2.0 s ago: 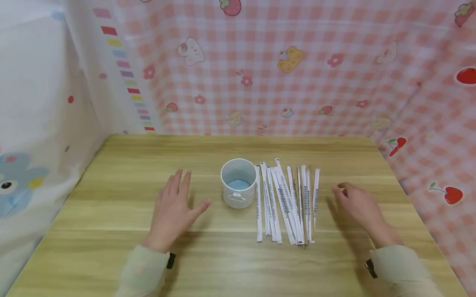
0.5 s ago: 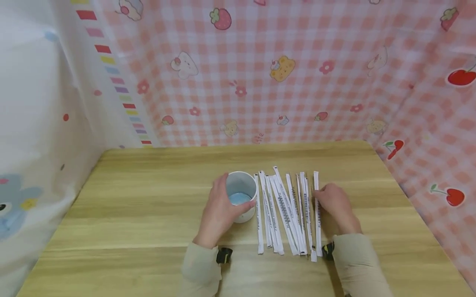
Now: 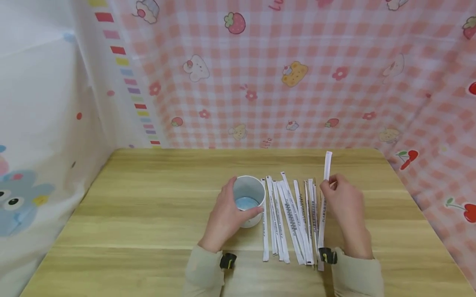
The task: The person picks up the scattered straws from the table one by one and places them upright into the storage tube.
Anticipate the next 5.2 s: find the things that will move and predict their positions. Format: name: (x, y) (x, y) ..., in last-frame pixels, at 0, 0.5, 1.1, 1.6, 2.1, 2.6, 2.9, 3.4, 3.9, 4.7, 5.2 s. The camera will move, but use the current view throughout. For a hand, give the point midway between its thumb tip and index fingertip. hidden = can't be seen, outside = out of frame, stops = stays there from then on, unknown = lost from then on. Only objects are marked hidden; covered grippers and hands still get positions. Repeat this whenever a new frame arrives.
white paper-wrapped straw: (324, 200) (315, 177) (267, 177) (235, 194) (231, 201) (237, 206) stops
brown paper-wrapped straw: hidden hidden hidden (321, 221) (321, 221) (321, 221) (321, 221) (321, 221) (321, 221) (315, 220) (309, 219)
right hand: (321, 180) (314, 165) (269, 172) (233, 192) (233, 201) (244, 194) (264, 185) (298, 184) (315, 195) (309, 210) (304, 210)

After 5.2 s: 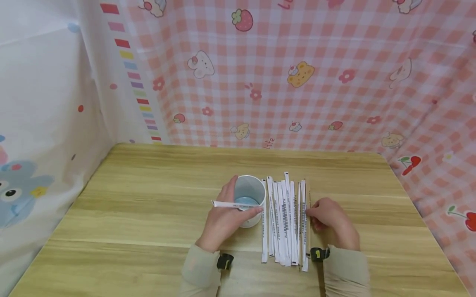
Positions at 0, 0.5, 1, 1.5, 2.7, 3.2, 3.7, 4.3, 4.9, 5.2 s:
brown paper-wrapped straw: (310, 222) (314, 212) (321, 192) (322, 167) (241, 190) (238, 196) stops
right hand: (304, 212) (311, 206) (315, 187) (308, 173) (241, 201) (240, 206) (242, 205) (256, 188) (288, 180) (299, 185)

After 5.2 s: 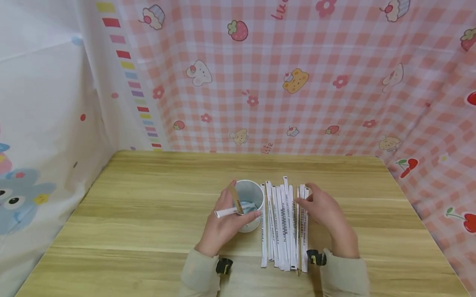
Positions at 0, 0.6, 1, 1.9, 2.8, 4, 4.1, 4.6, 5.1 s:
white paper-wrapped straw: (306, 230) (305, 229) (302, 233) (294, 229) (311, 203) (289, 183) (282, 184) (258, 189) (242, 200)
right hand: (297, 188) (301, 208) (296, 215) (294, 216) (308, 187) (287, 180) (280, 181) (256, 191) (242, 204)

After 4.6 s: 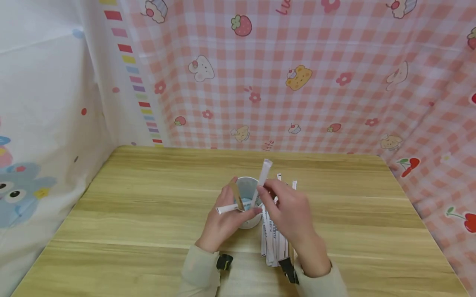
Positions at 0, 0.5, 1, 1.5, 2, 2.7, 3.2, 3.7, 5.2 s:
white paper-wrapped straw: (260, 186) (243, 197) (250, 194) (248, 176) stops
white paper-wrapped straw: (295, 219) (295, 219) (295, 219) (295, 219) (295, 219) (294, 218) (291, 218) (293, 214) (307, 168)
right hand: (257, 188) (243, 201) (250, 201) (275, 191) (290, 198) (290, 212) (289, 214) (290, 212) (295, 178)

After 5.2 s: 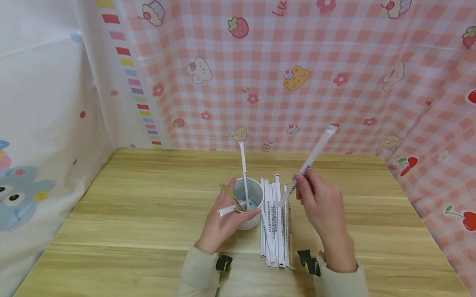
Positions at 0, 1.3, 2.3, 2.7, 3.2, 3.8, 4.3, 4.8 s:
white paper-wrapped straw: (305, 168) (239, 197) stops
brown paper-wrapped straw: (289, 229) (289, 229) (289, 229) (289, 229) (292, 229) (294, 224) (299, 214) (305, 183)
right hand: (293, 178) (242, 209) (286, 197) (287, 210) (285, 215) (289, 210) (297, 202) (299, 180)

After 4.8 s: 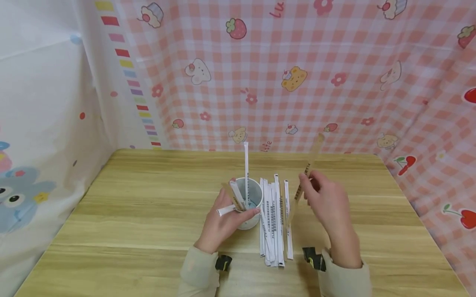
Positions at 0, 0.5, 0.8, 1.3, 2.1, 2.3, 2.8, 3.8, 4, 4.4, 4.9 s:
brown paper-wrapped straw: (303, 182) (291, 178) (272, 182) (247, 191) (240, 189) (237, 182) stops
white paper-wrapped straw: (289, 219) (289, 219) (289, 219) (289, 219) (289, 219) (289, 219) (289, 219) (287, 219) (286, 219) (288, 219) (294, 209)
right hand: (298, 180) (282, 179) (266, 184) (247, 200) (249, 203) (254, 200) (282, 188) (282, 212) (282, 213) (285, 215) (290, 201)

